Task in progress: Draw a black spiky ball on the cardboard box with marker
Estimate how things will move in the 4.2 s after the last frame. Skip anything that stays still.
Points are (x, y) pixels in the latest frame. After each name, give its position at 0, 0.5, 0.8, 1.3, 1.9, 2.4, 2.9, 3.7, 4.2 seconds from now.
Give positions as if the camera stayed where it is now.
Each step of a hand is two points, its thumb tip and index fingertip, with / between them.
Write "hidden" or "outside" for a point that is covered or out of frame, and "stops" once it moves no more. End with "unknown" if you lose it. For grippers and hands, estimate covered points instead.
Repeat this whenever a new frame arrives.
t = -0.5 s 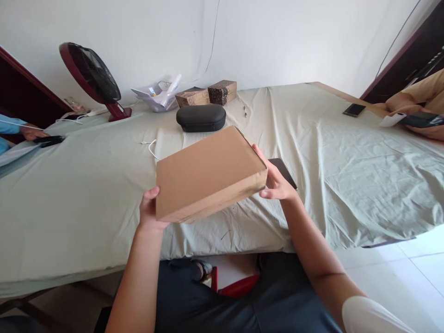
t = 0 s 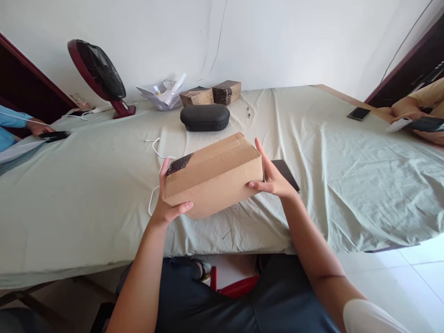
cardboard box with black spiky drawing: (212, 176) (241, 171) (215, 174) (221, 166) (213, 190) (195, 167) (217, 189) (229, 179) (210, 171)
left hand: (191, 201)/(166, 158) (213, 208)/(197, 168) (198, 197)/(202, 179) (164, 181)/(189, 167) (181, 196)/(167, 164) (207, 201)/(145, 168) (214, 220)/(184, 178) (204, 208)/(201, 171) (201, 207)/(169, 168)
right hand: (248, 187)/(254, 139) (261, 189)/(273, 128) (251, 200)/(257, 136) (249, 201)/(264, 138) (249, 206)/(233, 158) (239, 199)/(243, 147) (235, 207)/(234, 156) (251, 183)/(241, 150) (243, 196)/(236, 155)

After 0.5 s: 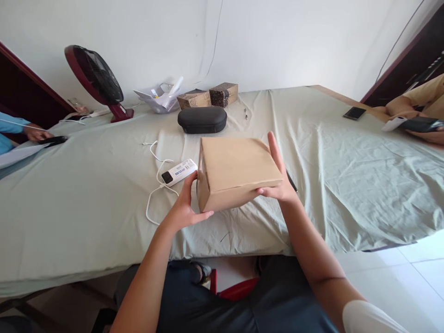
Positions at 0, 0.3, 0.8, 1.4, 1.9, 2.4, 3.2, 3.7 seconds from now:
cardboard box with black spiky drawing: (237, 173) (212, 176) (217, 169) (210, 192) (190, 170) (213, 192) (226, 181) (207, 173)
left hand: (210, 211)/(194, 171) (196, 200)/(198, 182) (160, 184)/(186, 170) (177, 199)/(163, 167) (204, 204)/(140, 172) (211, 223)/(179, 181) (201, 210)/(198, 173) (197, 210)/(165, 171)
right hand: (256, 191)/(268, 130) (247, 202)/(252, 138) (246, 203)/(259, 140) (245, 207)/(230, 160) (236, 201)/(239, 149) (232, 209)/(229, 159) (247, 184)/(237, 152) (239, 198)/(233, 157)

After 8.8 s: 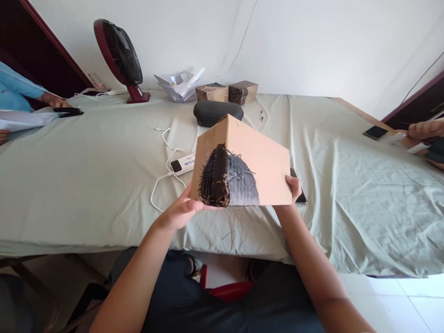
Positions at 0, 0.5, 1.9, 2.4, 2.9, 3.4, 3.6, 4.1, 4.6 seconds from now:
cardboard box with black spiky drawing: (239, 165) (211, 169) (207, 177) (212, 178) (216, 178) (216, 178) (217, 178) (216, 178) (209, 177)
black marker pen: hidden hidden (253, 167) (255, 171) (249, 170) (243, 169) (248, 174) (251, 181) (253, 183)
black smartphone in clear case: (299, 190) (299, 190) (299, 190) (299, 190) (299, 190) (299, 190) (299, 190) (299, 190) (284, 184)
left hand: (199, 199)/(214, 169) (189, 197)/(168, 149) (170, 174)/(179, 151) (175, 175)/(183, 151) (205, 204)/(181, 154) unknown
right hand: (284, 174)/(271, 164) (241, 194)/(256, 170) (252, 173)/(254, 167) (256, 170)/(257, 170) unknown

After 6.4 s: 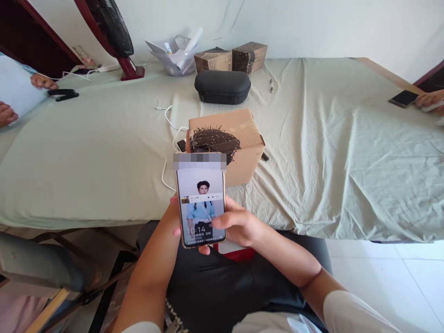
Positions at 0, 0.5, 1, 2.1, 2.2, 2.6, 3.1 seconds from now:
cardboard box with black spiky drawing: (228, 145) (219, 143) (210, 141) (215, 129) (225, 126) (236, 152) (251, 143)
black smartphone in clear case: (202, 201) (209, 195) (272, 158) (288, 122) stops
right hand: (214, 212)/(180, 201) (226, 173)/(186, 202) (272, 161)/(262, 156) (247, 160)/(237, 144) (251, 162)/(247, 143) unknown

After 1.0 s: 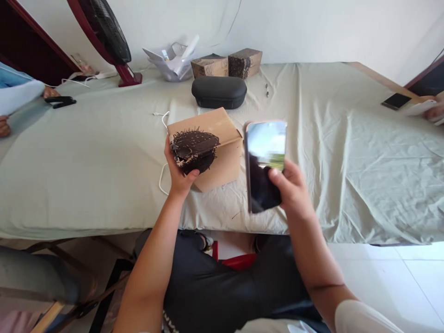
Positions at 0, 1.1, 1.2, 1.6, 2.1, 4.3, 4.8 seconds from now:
cardboard box with black spiky drawing: (206, 148) (211, 135) (221, 132) (233, 157) (247, 149) (237, 169) (238, 156)
black smartphone in clear case: (266, 166) (276, 134) stops
right hand: (267, 168)/(258, 162) (243, 166)/(233, 149) (247, 168)/(243, 149) unknown

